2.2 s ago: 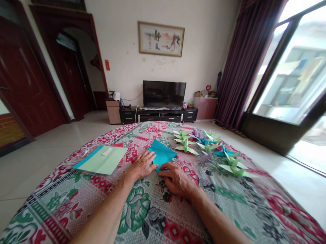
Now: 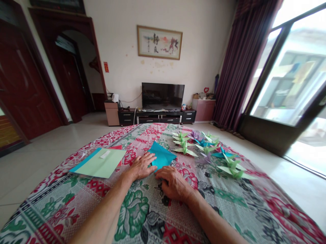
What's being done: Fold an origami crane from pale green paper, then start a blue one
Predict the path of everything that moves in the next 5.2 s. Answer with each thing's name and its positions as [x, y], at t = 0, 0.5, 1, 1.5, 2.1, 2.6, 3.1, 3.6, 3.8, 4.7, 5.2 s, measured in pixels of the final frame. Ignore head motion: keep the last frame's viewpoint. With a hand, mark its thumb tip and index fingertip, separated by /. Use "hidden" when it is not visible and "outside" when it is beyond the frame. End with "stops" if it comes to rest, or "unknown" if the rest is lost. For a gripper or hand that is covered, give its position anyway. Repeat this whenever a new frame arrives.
left hand: [156, 166]/[157, 158] [155, 165]/[157, 158] [155, 165]/[157, 158] [156, 165]/[157, 158] [152, 157]/[154, 154] [150, 154]/[152, 153] [148, 151]/[150, 151] [146, 147]/[148, 146] [151, 152]/[154, 150] [156, 163]/[161, 161] [159, 163]/[165, 161]
right hand: [165, 183]/[156, 180] [159, 182]/[153, 179] [159, 181]/[152, 176] [157, 177]/[153, 176] [156, 178]/[153, 178] [156, 178]/[154, 179] [156, 178]/[153, 178] [157, 177]/[151, 176] [156, 177]/[153, 177] [177, 165]/[170, 164] [172, 157]/[170, 151]

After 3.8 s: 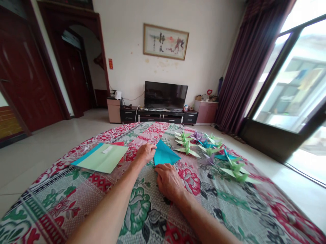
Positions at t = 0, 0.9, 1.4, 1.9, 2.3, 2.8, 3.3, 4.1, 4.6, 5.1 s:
left hand: [154, 150]/[156, 149] [158, 161]/[163, 159] [161, 161]/[167, 160] [160, 160]/[162, 157] [165, 161]/[163, 164] [164, 163]/[160, 167] [164, 163]/[166, 160] [164, 163]/[168, 161] [164, 164]/[167, 161] [154, 162]/[148, 168]
right hand: [159, 175]/[155, 175] [180, 165]/[173, 163] [174, 157]/[172, 150] [171, 158]/[169, 155] [173, 162]/[170, 156] [173, 160]/[173, 153] [173, 160]/[173, 154] [172, 160]/[170, 157] [172, 159]/[166, 159] [166, 161]/[166, 158]

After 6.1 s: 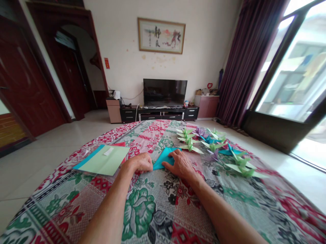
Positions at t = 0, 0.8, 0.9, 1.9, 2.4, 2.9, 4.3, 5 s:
left hand: [149, 172]/[148, 173] [154, 168]/[148, 171] [154, 168]/[149, 171] [154, 168]/[150, 170] [150, 171]/[151, 171] [160, 164]/[160, 165] [163, 168]/[159, 169] [157, 171]/[160, 166]
right hand: [164, 163]/[169, 157] [162, 163]/[168, 156] [162, 163]/[168, 157] [161, 163]/[168, 157] [162, 163]/[169, 157] [162, 163]/[169, 157] [180, 161]/[175, 158] [183, 160]/[175, 157]

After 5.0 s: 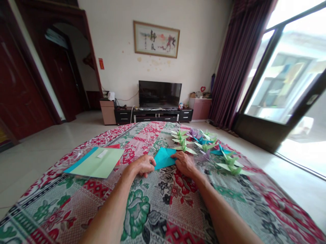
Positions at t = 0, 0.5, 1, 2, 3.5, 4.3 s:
blue origami paper sheet: [164, 158] [162, 158] [161, 163] [163, 173] [161, 169] [161, 170]
left hand: [152, 172]/[155, 167] [157, 165]/[158, 154] [148, 164]/[151, 157] [146, 175]/[151, 157] [151, 166]/[149, 157] [150, 170]/[147, 164]
right hand: [177, 160]/[170, 157] [170, 163]/[170, 159] [172, 164]/[172, 156] [184, 183]/[179, 183] [176, 165]/[174, 157] [175, 167]/[175, 164]

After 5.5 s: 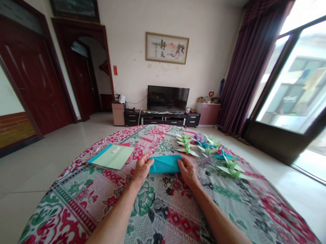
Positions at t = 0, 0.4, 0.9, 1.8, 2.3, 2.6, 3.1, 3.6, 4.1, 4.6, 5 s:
blue origami paper sheet: [166, 165] [165, 165] [166, 166] [169, 169] [169, 170] [168, 170] [170, 170] [169, 170] [166, 172] [165, 172] [168, 173]
left hand: [155, 159]/[153, 153] [154, 160]/[152, 153] [153, 161]/[152, 154] [157, 164]/[158, 158] [160, 165]/[161, 168] [164, 169]/[162, 169] [167, 175]/[162, 167] [156, 176]/[162, 166] [151, 175]/[162, 169] [149, 166]/[154, 160] [162, 170]/[165, 170]
right hand: [178, 161]/[176, 159] [178, 160]/[176, 160] [180, 161]/[177, 162] [180, 165]/[179, 167] [177, 166]/[174, 167] [175, 169]/[175, 166] [174, 176]/[174, 167] [187, 175]/[177, 167] [171, 171]/[175, 159] [168, 175]/[173, 165] [172, 171]/[171, 167]

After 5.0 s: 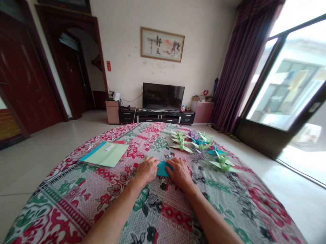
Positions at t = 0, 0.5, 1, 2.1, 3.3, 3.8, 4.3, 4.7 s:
blue origami paper sheet: [162, 169] [163, 169] [162, 167] [167, 165] [163, 158] stops
left hand: [157, 166]/[160, 166] [157, 166]/[160, 165] [160, 168]/[160, 161] [151, 164]/[155, 165] [152, 158]/[145, 164] [152, 157]/[153, 158] unknown
right hand: [166, 167]/[165, 163] [169, 164]/[166, 165] [164, 169]/[165, 169] [178, 163]/[175, 153] unknown

